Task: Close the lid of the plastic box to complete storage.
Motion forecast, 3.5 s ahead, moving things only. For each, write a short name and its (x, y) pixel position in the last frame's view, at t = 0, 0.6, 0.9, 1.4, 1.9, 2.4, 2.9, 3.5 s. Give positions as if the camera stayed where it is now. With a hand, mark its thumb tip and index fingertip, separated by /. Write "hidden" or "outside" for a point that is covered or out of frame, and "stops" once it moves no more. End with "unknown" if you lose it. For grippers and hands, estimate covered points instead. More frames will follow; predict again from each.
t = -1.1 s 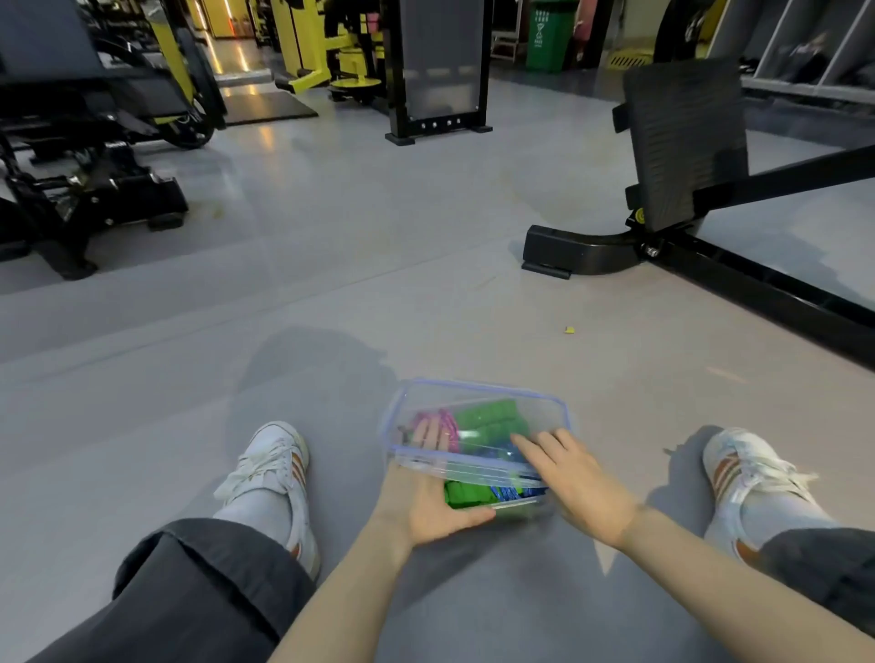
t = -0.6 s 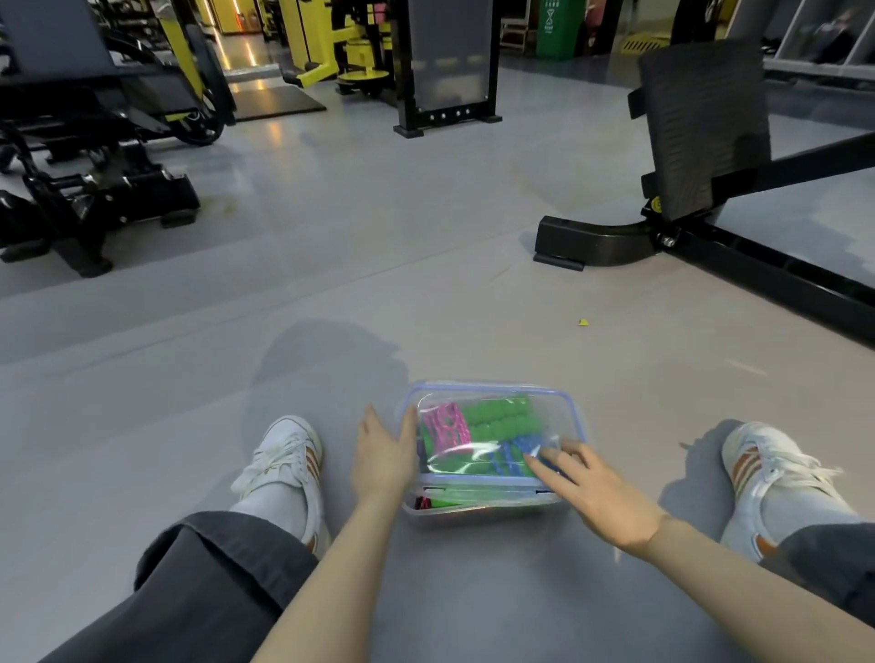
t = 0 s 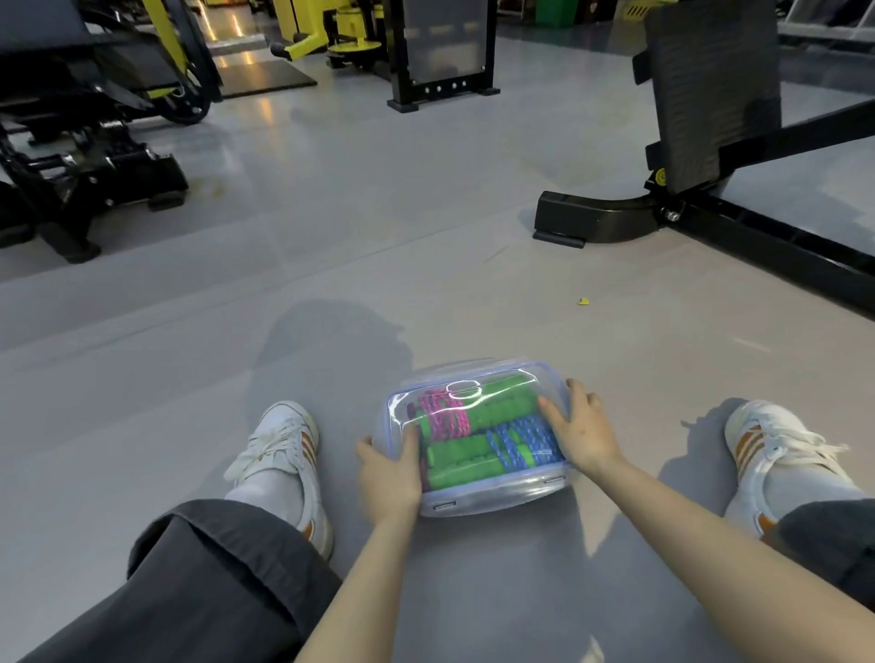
clear plastic lid with blue rim: (476, 429) (482, 432) (487, 436) (533, 462) (532, 462) (524, 460) (500, 507) (506, 494)
clear plastic box holding jump ropes: (480, 448) (486, 446) (490, 450) (533, 476) (533, 477) (526, 474) (501, 514) (506, 505)
left hand: (410, 428)/(372, 438) (506, 418)/(480, 377) (505, 420)/(478, 383) (493, 429)/(487, 431) (503, 421)/(477, 389) (498, 428)/(463, 394) (474, 425)/(425, 422) (466, 470)/(425, 493)
right hand: (541, 399)/(563, 384) (548, 403)/(570, 379) (543, 453)/(548, 484) (581, 404)/(602, 391) (578, 438)/(597, 417) (571, 414)/(571, 408) (516, 424)/(525, 433) (577, 470)/(599, 479)

